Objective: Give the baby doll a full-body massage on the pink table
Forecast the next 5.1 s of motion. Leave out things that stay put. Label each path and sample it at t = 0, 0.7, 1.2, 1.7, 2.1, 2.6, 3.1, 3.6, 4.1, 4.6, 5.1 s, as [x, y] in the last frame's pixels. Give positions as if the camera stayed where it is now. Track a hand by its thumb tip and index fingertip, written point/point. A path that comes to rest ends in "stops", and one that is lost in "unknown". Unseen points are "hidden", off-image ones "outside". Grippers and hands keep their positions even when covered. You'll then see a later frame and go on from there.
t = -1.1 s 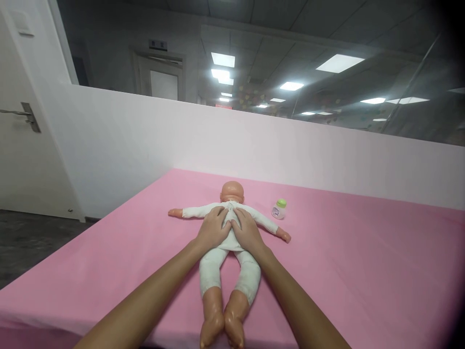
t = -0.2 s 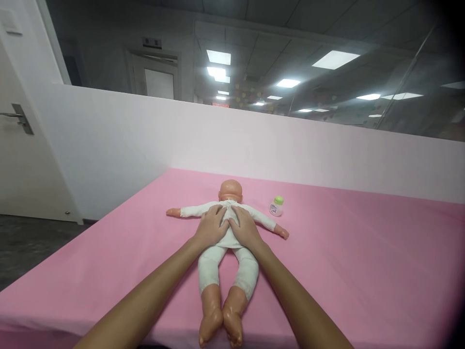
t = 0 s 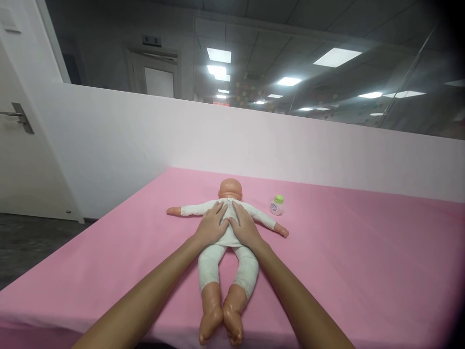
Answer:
left hand: [227, 219]/[229, 206] [227, 218]/[229, 211] [227, 218]/[225, 204] [227, 219]/[227, 206] [227, 218]/[229, 210] [226, 217]/[227, 219] [226, 217]/[226, 219] [226, 217]/[227, 206] stops
right hand: [232, 218]/[233, 202] [231, 218]/[230, 207] [231, 218]/[231, 206] [231, 218]/[230, 207] [231, 218]/[230, 209] [232, 217]/[229, 213] [233, 217]/[231, 217] [232, 218]/[232, 204] stops

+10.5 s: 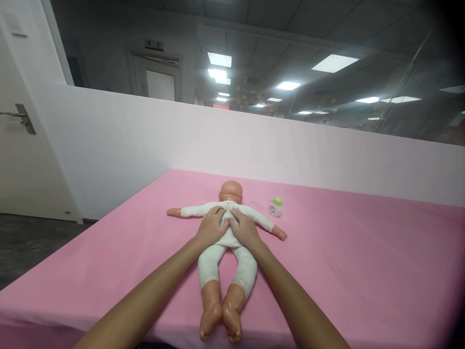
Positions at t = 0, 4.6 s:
baby doll in white outfit: [229, 226] outside
left hand: [227, 219]/[229, 212] [198, 292]/[197, 220]
right hand: [232, 219]/[228, 211] [265, 285]/[254, 244]

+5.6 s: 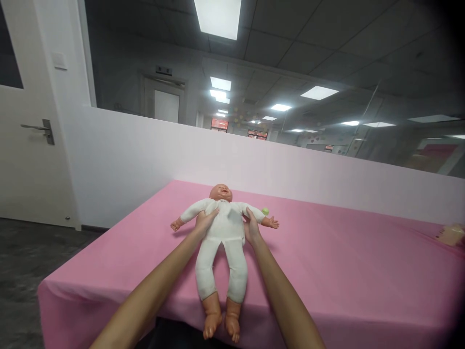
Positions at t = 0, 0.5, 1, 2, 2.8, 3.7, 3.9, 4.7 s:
right hand: [246, 208]/[240, 208] [244, 213]/[240, 214] [250, 219]/[251, 219] [247, 219]/[251, 210] [255, 217]/[253, 215] [249, 219]/[254, 217] unknown

